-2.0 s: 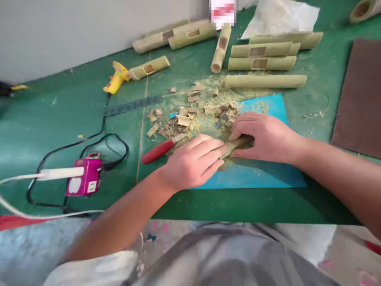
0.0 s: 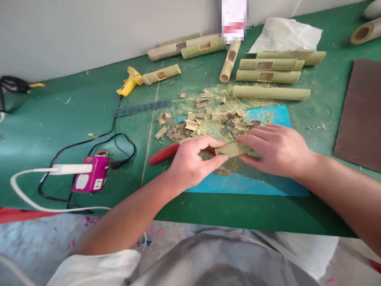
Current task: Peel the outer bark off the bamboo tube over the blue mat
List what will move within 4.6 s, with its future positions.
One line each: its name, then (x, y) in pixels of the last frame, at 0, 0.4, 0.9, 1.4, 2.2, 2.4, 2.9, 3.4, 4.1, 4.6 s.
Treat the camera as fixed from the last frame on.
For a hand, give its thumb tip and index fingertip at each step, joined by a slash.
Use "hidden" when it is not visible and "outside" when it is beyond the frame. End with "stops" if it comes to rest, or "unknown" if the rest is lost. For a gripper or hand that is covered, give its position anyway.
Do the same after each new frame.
green bamboo tube with a cut-out: (241, 148) (241, 147) (243, 143) (239, 141) (239, 139) (239, 139) (240, 140) (237, 141) (239, 145) (253, 151)
long sandpaper strip: (143, 107) (143, 107) (143, 107) (143, 107) (143, 107) (143, 107) (143, 107) (143, 107) (143, 107) (158, 106)
left hand: (226, 157)/(227, 147) (225, 152)/(226, 144) (222, 150)/(225, 137) (218, 136)/(222, 134) (218, 135)/(222, 132) (222, 139)/(224, 131) (221, 139)/(223, 133) (211, 130)/(214, 132) (196, 119)/(198, 119) (161, 110)/(163, 96)
right hand: (241, 153)/(241, 146) (241, 151)/(240, 143) (242, 147)/(242, 138) (239, 147)/(236, 133) (238, 147)/(236, 134) (239, 145)/(237, 132) (240, 147)/(237, 134) (239, 147)/(235, 133) (242, 149)/(236, 140) (250, 144)/(245, 125)

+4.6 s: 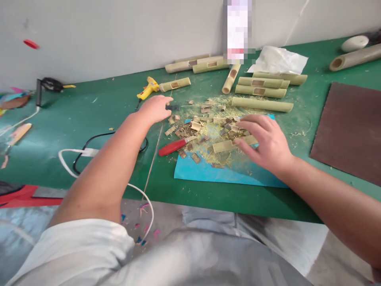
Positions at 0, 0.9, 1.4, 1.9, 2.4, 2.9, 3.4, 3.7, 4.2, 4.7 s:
long sandpaper strip: (168, 109) (185, 103) (223, 122) (223, 97) (236, 95) (239, 78) (235, 84) (228, 103) (229, 97) (233, 98)
left hand: (170, 113)/(173, 101) (184, 105)/(186, 105) (215, 132)/(225, 131) (230, 142)/(226, 136) (231, 135)/(222, 138) (232, 134)/(229, 130) (233, 136)/(225, 147) (231, 135)/(224, 148) (230, 137)/(219, 151) (230, 138)/(219, 151)
right hand: (239, 141)/(235, 126) (266, 124)/(265, 109) (235, 150)/(234, 129) (236, 145)/(235, 142) (228, 143)/(231, 135) (235, 140)/(239, 137) (233, 139)/(238, 141) (232, 139)/(237, 142) (230, 145)/(239, 145) (229, 143)/(239, 149)

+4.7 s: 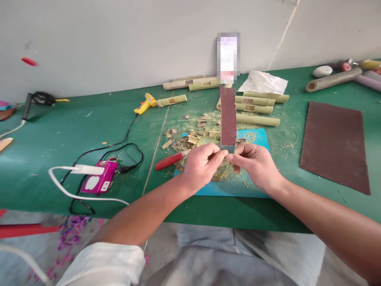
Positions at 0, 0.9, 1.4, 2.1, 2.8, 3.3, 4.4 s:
long sandpaper strip: (229, 119) (223, 131) (229, 132) (224, 132) (209, 120) (205, 120) (200, 130)
left hand: (226, 152)/(216, 165) (226, 153)/(216, 166) (229, 157)/(220, 169) (227, 159)/(216, 171) (219, 144)/(205, 160) (223, 153)/(214, 163) (220, 144)/(211, 159)
right hand: (226, 156)/(235, 162) (226, 159)/(236, 160) (227, 161)/(241, 162) (227, 166)/(237, 167) (229, 154)/(231, 161) (230, 150)/(228, 164) (223, 162)/(229, 171)

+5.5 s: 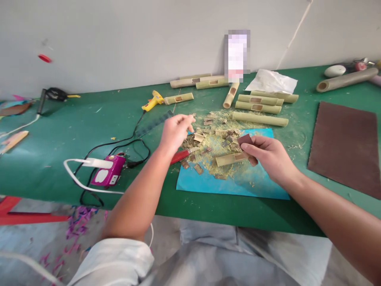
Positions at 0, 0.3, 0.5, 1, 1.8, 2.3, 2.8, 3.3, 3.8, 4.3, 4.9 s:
green bamboo tube with a cut-out: (237, 157) (237, 157) (237, 157) (238, 157) (247, 157) (247, 157) (247, 157) (247, 157) (247, 157) (247, 157) hidden
small sandpaper piece: (245, 141) (239, 148) (229, 143) (224, 141) (232, 151) (233, 151) (234, 151) (235, 155) stops
left hand: (194, 116)/(196, 124) (231, 148)/(231, 144) (225, 144)/(223, 144) (223, 145)/(221, 139) (231, 150)/(228, 145) (233, 158)/(233, 145) (233, 157)/(235, 153) (231, 153)/(231, 150) stops
right hand: (242, 145)/(246, 154) (235, 154)/(243, 161) (238, 154)/(239, 151) (246, 159)/(245, 155) (237, 160)/(234, 144) (239, 158)/(235, 145) (239, 158)/(236, 147) (236, 161)/(235, 156) (233, 161)/(233, 158) (233, 158)/(233, 160) (233, 159)/(234, 164)

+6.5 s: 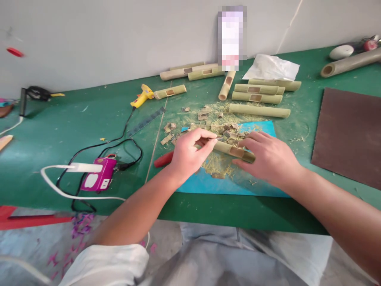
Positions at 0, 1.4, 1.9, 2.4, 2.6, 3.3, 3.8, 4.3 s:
green bamboo tube with a cut-out: (236, 152) (236, 156) (233, 157) (231, 158) stops
left hand: (217, 141)/(216, 139) (225, 152)/(229, 147) (220, 149)/(224, 145) (220, 153)/(224, 149) (217, 150)/(221, 148) (218, 150)/(221, 148) (218, 151)/(222, 149) (213, 147)/(217, 145)
right hand: (237, 158)/(241, 152) (236, 161)/(242, 161) (237, 163)/(241, 161) (235, 166)/(239, 163) (235, 165)/(240, 163) stops

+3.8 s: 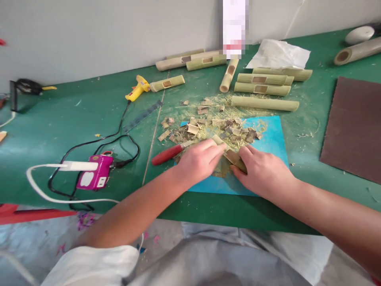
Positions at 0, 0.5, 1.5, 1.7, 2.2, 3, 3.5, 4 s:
green bamboo tube with a cut-out: (233, 156) (233, 158) (241, 149) (239, 151) (235, 152) stops
left hand: (220, 148)/(223, 146) (214, 144)/(218, 142) (212, 140)/(215, 135) (214, 141)/(217, 136) (219, 141)/(224, 137) (223, 146)/(227, 142) stops
right hand: (236, 165)/(240, 162) (235, 163)/(239, 163) (246, 152)/(249, 149) (244, 154)/(250, 151) (237, 160)/(243, 158) stops

